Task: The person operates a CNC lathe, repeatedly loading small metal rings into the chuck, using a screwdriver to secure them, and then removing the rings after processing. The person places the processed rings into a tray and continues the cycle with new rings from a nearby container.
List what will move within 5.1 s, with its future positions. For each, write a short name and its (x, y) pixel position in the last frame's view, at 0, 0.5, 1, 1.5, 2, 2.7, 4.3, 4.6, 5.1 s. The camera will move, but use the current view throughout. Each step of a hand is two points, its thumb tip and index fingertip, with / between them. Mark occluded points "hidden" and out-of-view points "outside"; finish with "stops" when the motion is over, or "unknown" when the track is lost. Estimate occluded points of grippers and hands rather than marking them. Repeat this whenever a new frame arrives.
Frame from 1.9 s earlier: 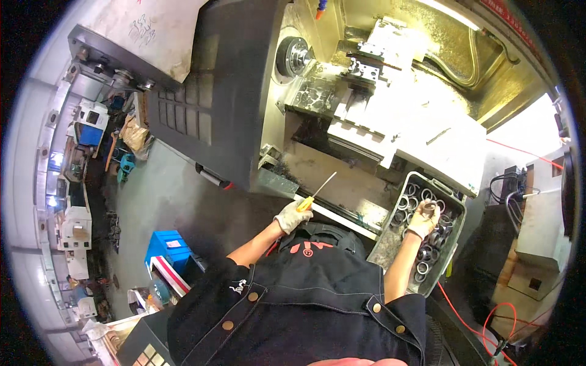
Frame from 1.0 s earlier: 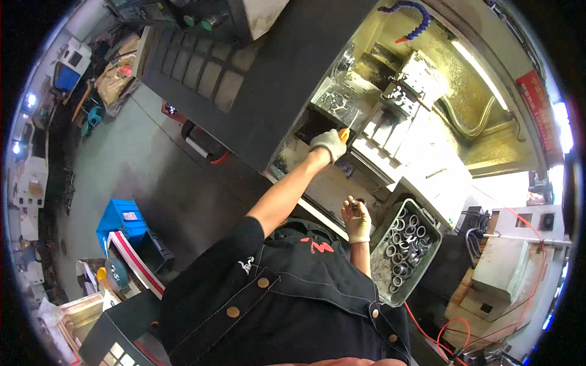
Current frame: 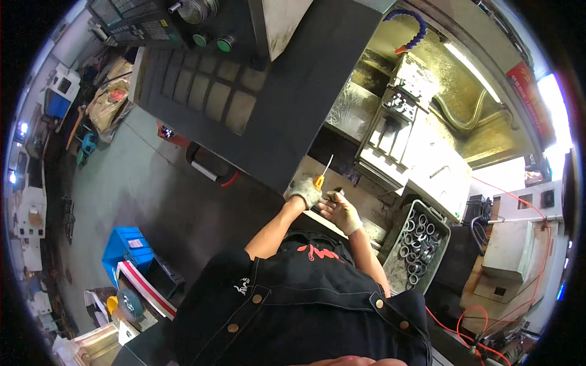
orange-handled air blow gun: (320, 181) (334, 168) (350, 126) (324, 132) (324, 128) (324, 130) (326, 127) (328, 137) (331, 128)
small metal ring: (338, 193) (332, 197) (359, 177) (380, 85) (372, 68) (368, 77) (367, 71) stops
small metal ring: (350, 76) (350, 76) (350, 76) (350, 76) (346, 77) (349, 93) hidden hidden hidden
left hand: (318, 190)/(312, 183) (331, 176)/(327, 171) (349, 132)/(342, 132) (326, 138)/(319, 136) (325, 135)/(317, 132) (325, 138)/(318, 136) (327, 135)/(318, 132) (328, 145)/(321, 142) (332, 135)/(324, 131)
right hand: (339, 194)/(328, 194) (330, 205)/(324, 203) (348, 184)/(341, 183) (357, 90)/(359, 89) (343, 79)/(353, 74) (355, 79)/(350, 81) (346, 80)/(350, 76) stops

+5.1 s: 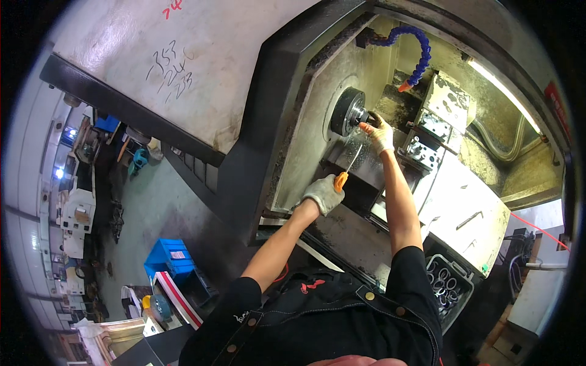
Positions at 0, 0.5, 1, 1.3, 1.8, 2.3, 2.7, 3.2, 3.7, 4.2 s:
orange-handled air blow gun: (341, 180) (335, 209) (304, 236) (218, 252) (189, 179) (196, 182) (194, 177) (217, 176) (215, 265) (217, 297)
dark sliding lathe door with grid window: (236, 183) (236, 183) (236, 183) (236, 183) (236, 183) (236, 183) (236, 183) (236, 183) (244, 180) (309, 181)
small metal ring: (370, 118) (371, 117) (364, 118) (360, 119) (357, 119) (364, 117) (361, 119) (314, 167) hidden hidden
left hand: (340, 189)/(334, 183) (335, 214)/(330, 207) (308, 240)/(309, 231) (232, 247)/(231, 242) (197, 180)/(185, 160) (205, 181)/(187, 152) (204, 183)/(184, 157) (218, 183)/(209, 173) (226, 267)/(216, 252) (224, 300)/(220, 295)
right hand: (360, 125)/(368, 112) (360, 122)/(367, 113) (363, 117)/(365, 116) (370, 112)/(369, 119) (368, 115)/(368, 116) (365, 120)/(371, 113) (365, 122)/(370, 112) (287, 230)/(282, 215) (277, 249)/(281, 235) (352, 280)/(358, 275)

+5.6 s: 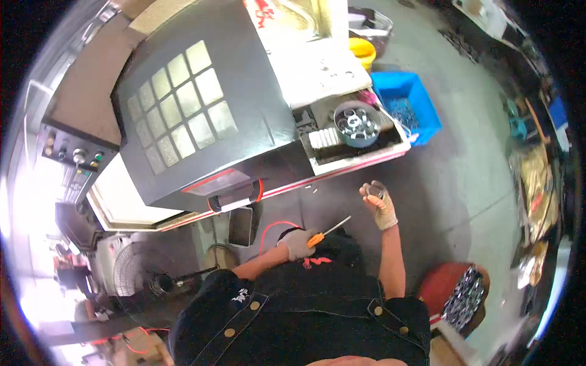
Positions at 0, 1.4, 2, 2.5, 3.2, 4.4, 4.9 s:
orange-handled air blow gun: (317, 239) (237, 235) (221, 228) (209, 174) (210, 172) (219, 165) (224, 173)
glossy grey sliding lathe door with grid window: (206, 114) (182, 136) (139, 169) stops
small metal ring: (375, 191) hidden (212, 176) (215, 133) (207, 87) (221, 119) (223, 129)
small metal ring: hidden hidden hidden (190, 100) (196, 101) (218, 127) (223, 135)
left hand: (313, 248)/(316, 236) (238, 240)/(237, 227) (224, 229)/(221, 218) (212, 175)/(210, 172) (213, 171)/(209, 170) (221, 171)/(220, 172) (225, 179)/(225, 179)
right hand: (371, 196)/(375, 183) (309, 143)/(308, 136) (213, 166)/(209, 172) (216, 127)/(215, 130) (197, 99)/(202, 90) (217, 119)/(219, 124) (221, 127)/(222, 131)

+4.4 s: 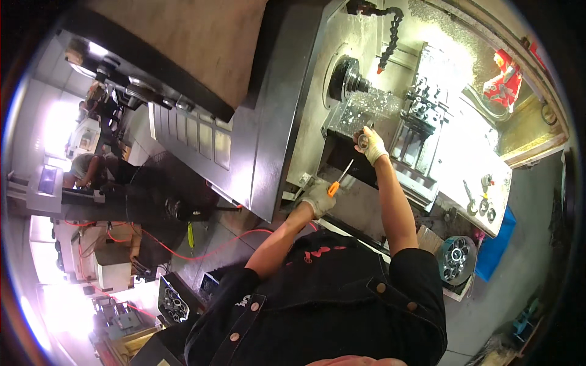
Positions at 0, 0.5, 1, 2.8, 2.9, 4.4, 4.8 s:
orange-handled air blow gun: (334, 188) (331, 197) (335, 187) (339, 183) (337, 187) (198, 158) (197, 162)
small metal ring: (369, 129) (362, 140) (365, 131) (378, 92) (378, 92) (372, 88) (372, 90)
small metal ring: (363, 141) (360, 154) (368, 144) (372, 105) (372, 105) hidden hidden
left hand: (332, 198)/(329, 193) (328, 206)/(326, 200) (336, 196)/(335, 188) (345, 188)/(341, 178) (343, 192)/(340, 183) (201, 153)/(202, 137) (208, 154)/(207, 141)
right hand: (365, 126)/(362, 129) (362, 138)/(359, 139) (373, 125)/(364, 130) (369, 92)/(374, 87) (368, 92)/(374, 87) (363, 94)/(371, 83) (362, 95)/(371, 82)

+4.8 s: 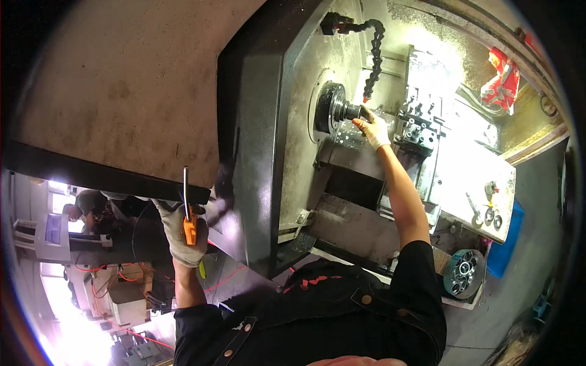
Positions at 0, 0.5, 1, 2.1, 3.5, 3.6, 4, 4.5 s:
orange-handled air blow gun: (190, 228) (195, 221) (218, 221) (309, 314) (392, 336) (394, 341) (377, 342) (358, 351)
glossy grey sliding lathe door with grid window: (243, 192) (243, 192) (214, 213) (259, 248) (410, 285) stops
small metal ring: hidden (365, 143) hidden (351, 291) hidden hidden hidden hidden
left hand: (199, 219)/(196, 207) (203, 218)/(193, 203) (217, 225)/(209, 207) (311, 318)/(316, 306) (385, 341)/(392, 334) (386, 341)/(393, 335) (369, 344)/(376, 339) (348, 352)/(357, 351)
right hand: (353, 120)/(362, 104) (358, 126)/(359, 130) (298, 262)/(294, 252) (353, 283)/(350, 270) (435, 315)/(435, 309) (408, 329)/(410, 328) (364, 358)/(363, 356) outside

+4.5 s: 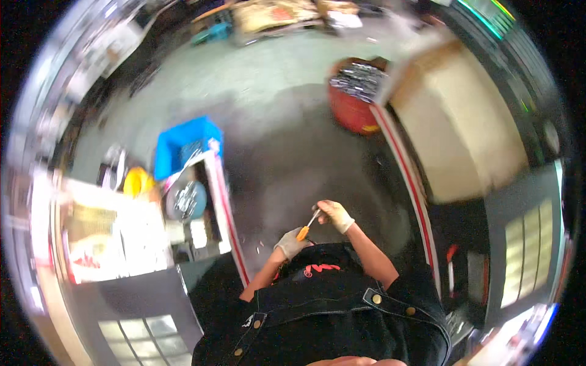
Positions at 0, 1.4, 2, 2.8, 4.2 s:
orange-handled air blow gun: (303, 232) (330, 227) (355, 229) (337, 220) (460, 231)
left hand: (310, 242)/(307, 230) (328, 241)/(327, 234) (352, 239)/(349, 230) (335, 228)/(332, 224) (459, 239)/(459, 229)
right hand: (323, 200)/(317, 207) (446, 313)/(449, 313) (456, 330)/(459, 326) (483, 307)/(486, 298) (471, 258)/(464, 253)

